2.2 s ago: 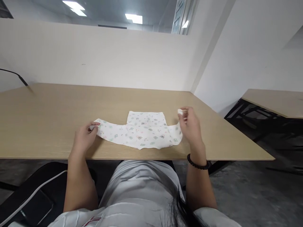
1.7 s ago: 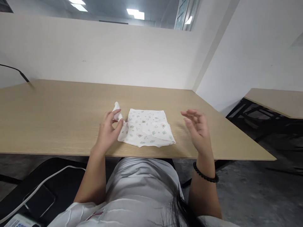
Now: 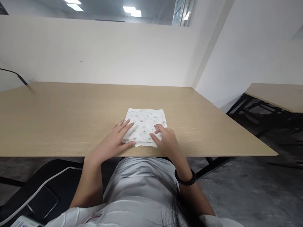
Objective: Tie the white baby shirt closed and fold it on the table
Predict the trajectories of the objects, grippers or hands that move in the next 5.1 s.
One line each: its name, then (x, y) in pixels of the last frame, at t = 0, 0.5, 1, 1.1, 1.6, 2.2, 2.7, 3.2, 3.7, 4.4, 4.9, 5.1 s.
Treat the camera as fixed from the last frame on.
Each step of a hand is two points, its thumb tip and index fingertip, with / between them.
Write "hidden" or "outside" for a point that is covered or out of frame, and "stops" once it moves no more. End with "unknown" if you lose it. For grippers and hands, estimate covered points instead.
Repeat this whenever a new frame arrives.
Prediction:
white patterned baby shirt: (145, 127) (145, 128) (142, 140) (142, 140) (141, 146) (143, 150) (143, 136) (142, 138) (142, 137) (142, 135) (144, 132) (145, 132)
left hand: (135, 144)/(135, 124) (129, 153)/(133, 133) (123, 159)/(129, 149) (118, 157)/(129, 144) (114, 153)/(123, 150) (114, 154)/(121, 152) (122, 138)/(120, 129) (119, 143)/(121, 143) (132, 152)/(130, 131) (135, 136)/(131, 126) (121, 130)/(117, 123) (131, 134)/(130, 123)
right hand: (152, 134)/(153, 128) (154, 137)/(152, 137) (167, 165)/(161, 144) (169, 164)/(162, 142) (170, 151)/(161, 149) (173, 151)/(166, 148) (165, 134)/(167, 129) (164, 135)/(161, 133) (158, 136)/(162, 127) (144, 139)/(154, 125) (155, 135)/(166, 125) (156, 135)/(167, 125)

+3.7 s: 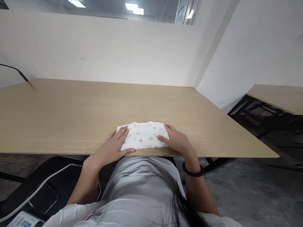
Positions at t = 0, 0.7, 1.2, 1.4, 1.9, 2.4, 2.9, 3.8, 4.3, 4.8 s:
white patterned baby shirt: (143, 136) (143, 134) (145, 131) (146, 131) (146, 131) (146, 131) (145, 131) (146, 133) (145, 145) (144, 198)
left hand: (133, 151)/(131, 130) (136, 135)/(132, 125) (122, 129)/(118, 121) (132, 132)/(131, 122) (129, 131)/(124, 122) (132, 133)/(126, 125) (146, 156)/(148, 136) (135, 156)/(139, 141) (120, 156)/(126, 158) (91, 208)/(118, 201)
right hand: (159, 135)/(163, 126) (145, 138)/(155, 124) (156, 134)/(167, 124) (157, 135)/(168, 125) (163, 130)/(170, 122) (165, 128)/(166, 124) (151, 139)/(150, 128) (160, 147)/(157, 137) (170, 155)/(163, 153) (199, 213)/(169, 204)

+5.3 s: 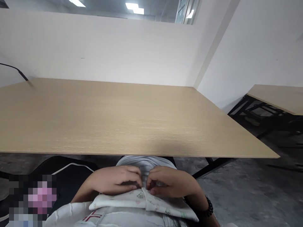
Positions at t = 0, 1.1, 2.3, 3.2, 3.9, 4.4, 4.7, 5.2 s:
white patterned baby shirt: (143, 202) (144, 183) (151, 177) (155, 177) (156, 179) (156, 178) (163, 183) (142, 182)
left hand: (139, 191)/(144, 195) (130, 162)/(125, 166) (144, 169)/(145, 168) (148, 171)/(150, 169) (144, 169)/(151, 168) (144, 167)/(147, 168) (151, 189)/(149, 187) (126, 186)/(143, 170)
right hand: (150, 197)/(147, 195) (173, 160)/(171, 162) (171, 146)/(172, 147) (176, 149)/(177, 152) (172, 150)/(170, 152) (173, 152)/(173, 151) (177, 155)/(178, 156) outside/(154, 205)

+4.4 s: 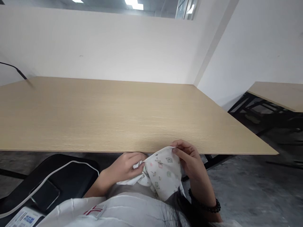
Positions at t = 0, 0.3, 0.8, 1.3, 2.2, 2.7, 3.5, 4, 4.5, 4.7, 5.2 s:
white patterned baby shirt: (155, 174) (162, 179) (141, 178) (151, 182) (130, 168) (126, 157) (119, 141) (145, 131) stops
left hand: (144, 163)/(146, 165) (150, 185)/(148, 183) (125, 182)/(142, 167) (137, 164)/(137, 166) (112, 141)/(114, 144) unknown
right hand: (172, 149)/(172, 147) (176, 152)/(177, 152) (172, 225)/(153, 200) (164, 167)/(157, 163) (154, 163)/(150, 157) (157, 145)/(155, 143) (153, 120)/(150, 125) (167, 96)/(176, 103) (157, 113)/(153, 110) (157, 120)/(148, 119) (150, 112)/(149, 114)

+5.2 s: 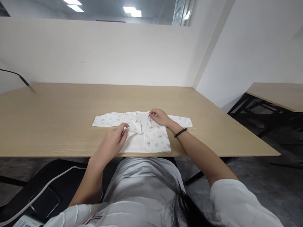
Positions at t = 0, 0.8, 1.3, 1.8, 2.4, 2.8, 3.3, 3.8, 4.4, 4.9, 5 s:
left hand: (128, 132)/(130, 131) (141, 125)/(138, 126) (145, 116)/(142, 117) (145, 119)/(143, 119) (144, 119)/(143, 119) (144, 119)/(144, 119) (144, 119)/(144, 119) (142, 123)/(144, 121) (144, 119)/(142, 121) (143, 120)/(143, 119) (143, 120)/(143, 119)
right hand: (150, 115)/(149, 117) (146, 118)/(146, 119) stops

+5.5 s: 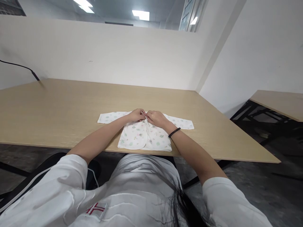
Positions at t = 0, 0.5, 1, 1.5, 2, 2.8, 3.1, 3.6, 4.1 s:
left hand: (145, 119)/(145, 118) (144, 121)/(145, 120) (144, 122)/(144, 121) (146, 120)/(145, 121) (146, 121)/(147, 120) (146, 122)/(147, 121) (145, 122)/(145, 120) (145, 124)/(144, 124) (147, 126)/(146, 124)
right hand: (147, 118)/(147, 118) (149, 120)/(148, 122) (151, 122)/(150, 125) (149, 119)/(147, 121) (147, 119)/(147, 120) (148, 119)/(149, 115) (143, 128)/(152, 125) (147, 128)/(150, 125) (151, 124)/(150, 125)

